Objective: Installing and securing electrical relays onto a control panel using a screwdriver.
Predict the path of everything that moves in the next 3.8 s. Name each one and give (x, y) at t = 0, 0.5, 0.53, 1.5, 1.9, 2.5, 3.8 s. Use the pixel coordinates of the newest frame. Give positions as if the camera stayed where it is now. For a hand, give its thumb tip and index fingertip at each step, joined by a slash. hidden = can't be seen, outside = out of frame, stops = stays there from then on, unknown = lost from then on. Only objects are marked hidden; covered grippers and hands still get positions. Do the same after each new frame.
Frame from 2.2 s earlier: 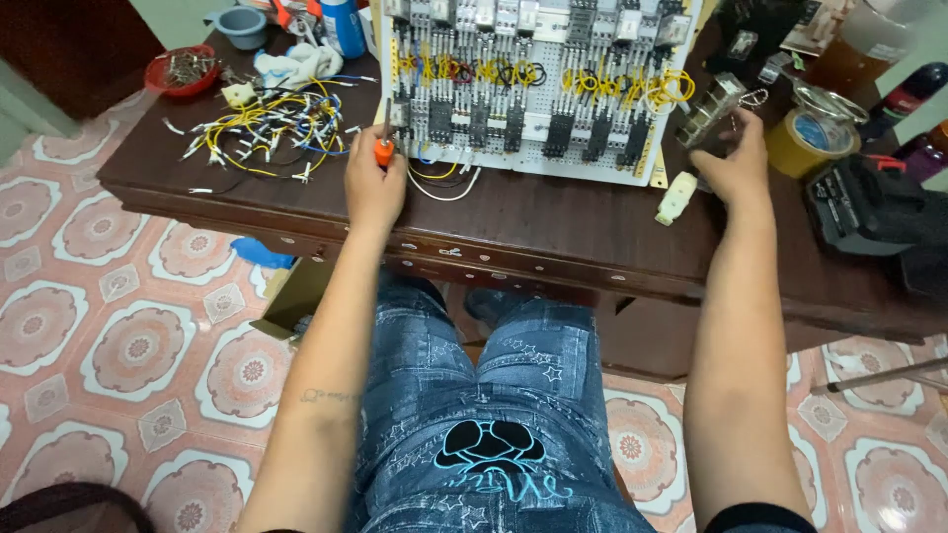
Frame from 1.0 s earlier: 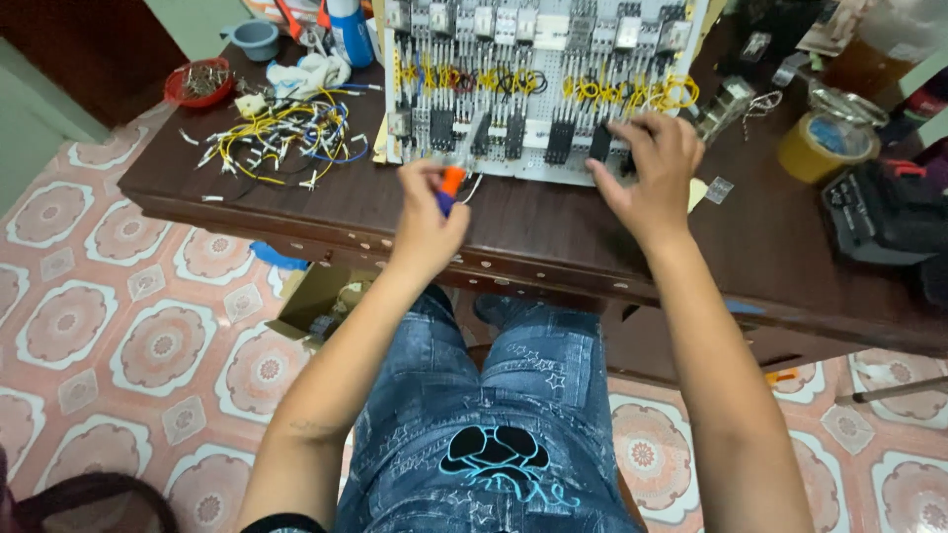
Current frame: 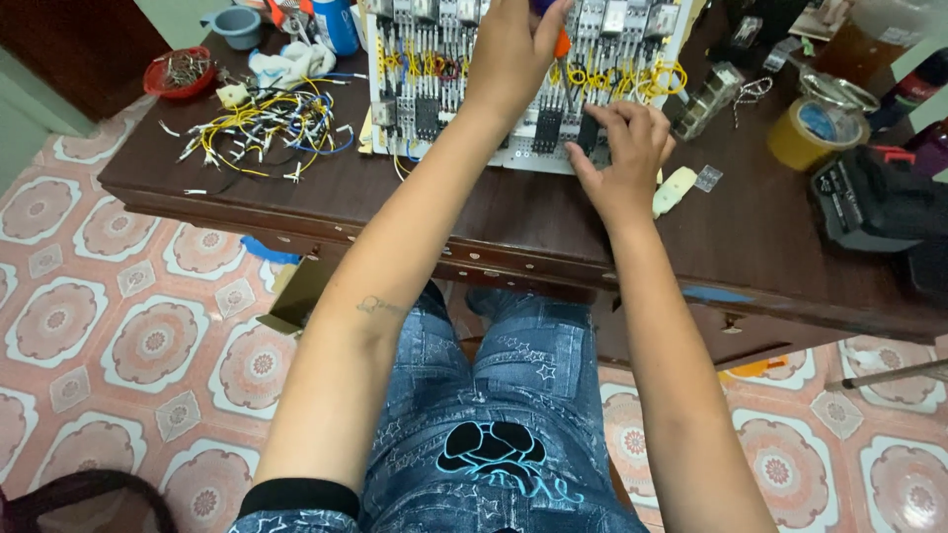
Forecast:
orange and blue screwdriver: (561, 40) (575, 53) (575, 53) (599, 76) (577, 63) (506, 113) (487, 174)
right hand: (570, 143)/(588, 111) (570, 143)/(577, 116) (570, 143)/(577, 116) (570, 139)/(587, 115) (568, 141)/(586, 114) (567, 148)/(574, 114) (708, 158)/(727, 140)

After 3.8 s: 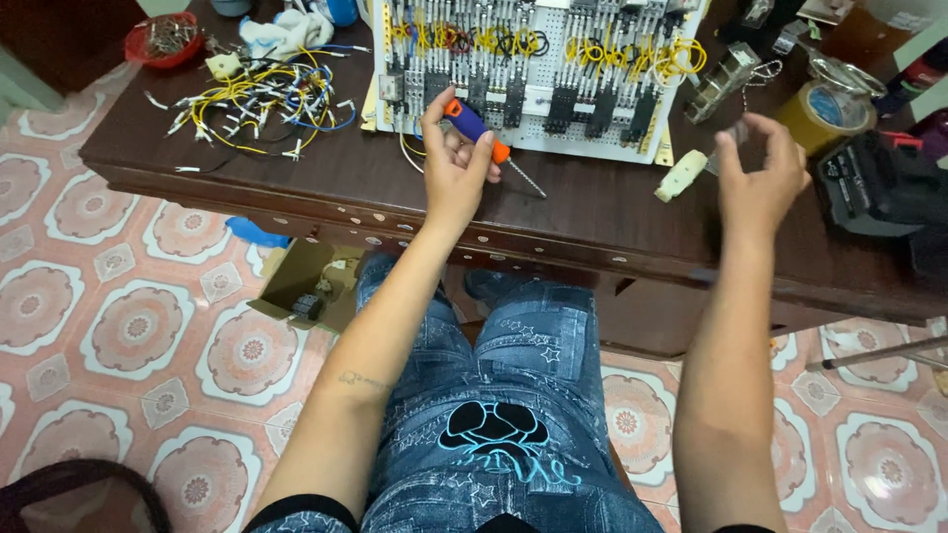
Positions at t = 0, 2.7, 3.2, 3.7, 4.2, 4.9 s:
orange and blue screwdriver: (496, 150) hidden hidden hidden (579, 92) (498, 155)
small clear plastic cover: (735, 135) (720, 156) stops
right hand: (718, 137)/(738, 119) (616, 121)/(646, 85) (620, 122)/(642, 84) (619, 129)/(639, 95) (624, 127)/(620, 88) (612, 122)/(603, 107)

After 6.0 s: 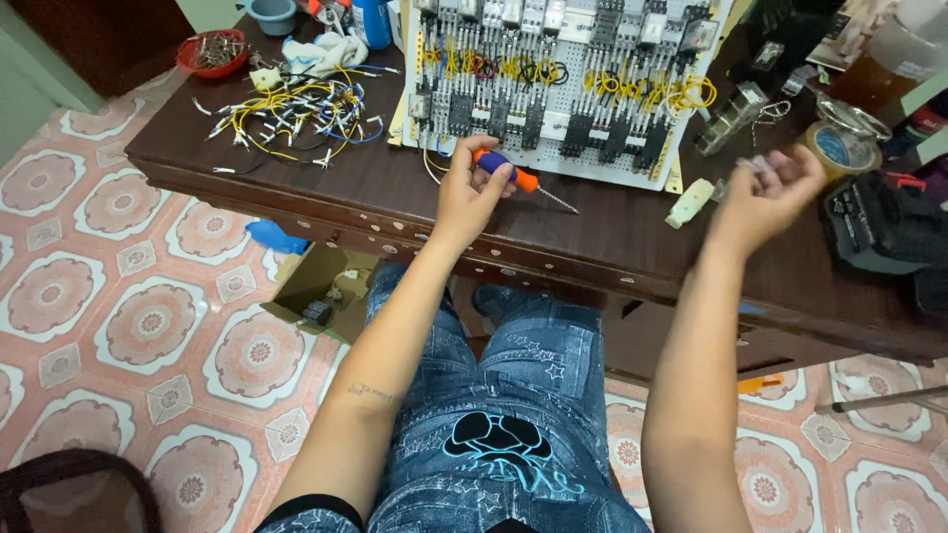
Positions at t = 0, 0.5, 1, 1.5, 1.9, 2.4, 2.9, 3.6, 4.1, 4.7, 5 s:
orange and blue screwdriver: (523, 181) (520, 179) (518, 175) (383, 40) (419, 2) outside (406, 33) (332, 109) (342, 118) (353, 122) (354, 122)
small clear plastic cover: (764, 172) (764, 211) (756, 210) (746, 209) stops
left hand: (508, 167)/(497, 145) (506, 165)/(496, 142) (496, 167)/(485, 142) (371, 16)/outside outside outside (426, 9)/outside (284, 103)/(297, 97) (306, 112)/(303, 105) (317, 112)/(314, 105) (316, 110)/(313, 103)
right hand: (749, 165)/(793, 147) (757, 215)/(818, 160) (747, 207)/(805, 165) (593, 192)/(598, 169) (449, 144)/(450, 109) (441, 133)/(449, 92) (440, 125)/(445, 86) (439, 114)/(450, 93) (441, 126)/(449, 86) (438, 137)/(457, 97) (445, 132)/(453, 115)

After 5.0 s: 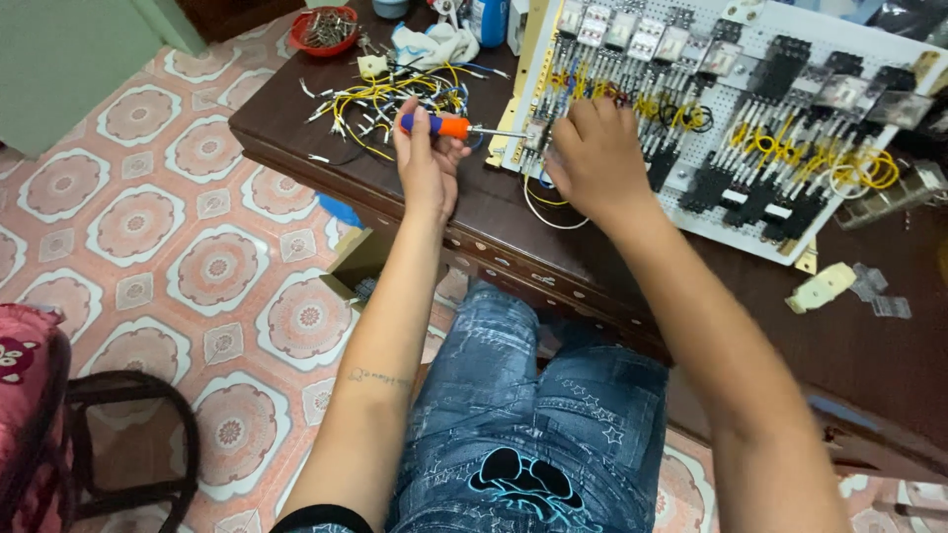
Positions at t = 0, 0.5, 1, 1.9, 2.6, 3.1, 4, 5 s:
clear-cased relay: (535, 135) (535, 135) (535, 135) (535, 135) (532, 133) (531, 139) (532, 136) outside
small clear plastic cover: hidden (886, 308) (871, 315) stops
right hand: (551, 155)/(566, 141) (864, 301)/(863, 288) (844, 312)/(891, 295) (520, 161)/(534, 118) (531, 144)/(536, 118) (529, 151)/(537, 123) (529, 147)/(539, 120) (940, 225)/outside

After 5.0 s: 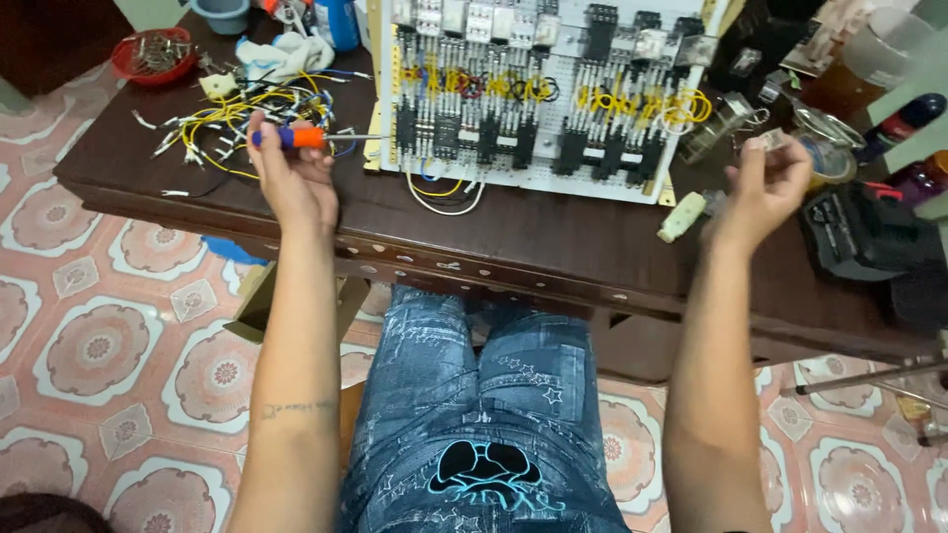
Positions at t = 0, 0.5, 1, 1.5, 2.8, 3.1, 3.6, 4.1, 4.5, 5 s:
clear-cased relay: (770, 142) (716, 158) (702, 159) hidden hidden hidden (701, 164) stops
right hand: (750, 142)/(771, 141) (698, 159)/(720, 158) (685, 160)/(710, 159) (713, 124)/(732, 110) (636, 50)/(646, 16) (630, 64)/(643, 11) (421, 199)/(410, 144) (417, 181)/(419, 122) (430, 174)/(438, 119) (439, 170)/(440, 122)

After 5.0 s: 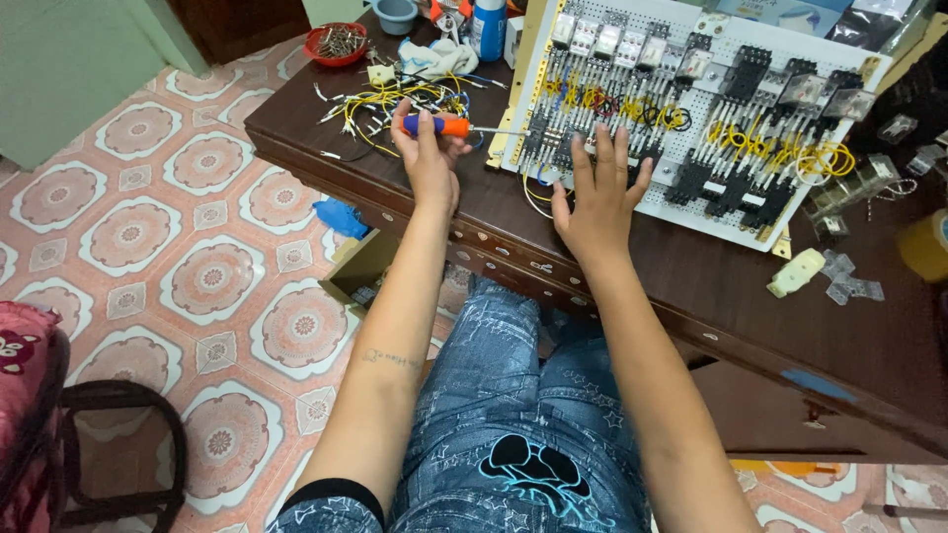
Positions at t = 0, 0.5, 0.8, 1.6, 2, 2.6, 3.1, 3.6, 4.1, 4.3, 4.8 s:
orange and blue screwdriver: (456, 126) (453, 138) (470, 157) (498, 151) (512, 152) (536, 155) (540, 153) (541, 144) (538, 148) (543, 145) (555, 139)
left hand: (421, 114)/(405, 105) (422, 135)/(392, 123) (452, 154)/(415, 134) (494, 157)/(468, 134) (506, 159)/(480, 135) (541, 166)/(526, 146) (545, 163)/(533, 146) (532, 154)/(538, 121) (541, 156)/(546, 121) (547, 157)/(556, 118) (547, 153)/(583, 126)
right hand: (557, 182)/(572, 139) (550, 190)/(551, 160) (527, 194)/(536, 187) (519, 197)/(531, 200) (546, 181)/(551, 185) (542, 179)/(546, 179) (544, 173)/(545, 179) (541, 175)/(544, 177) (542, 176)/(543, 178) (543, 176)/(543, 178) (556, 180)/(558, 199)

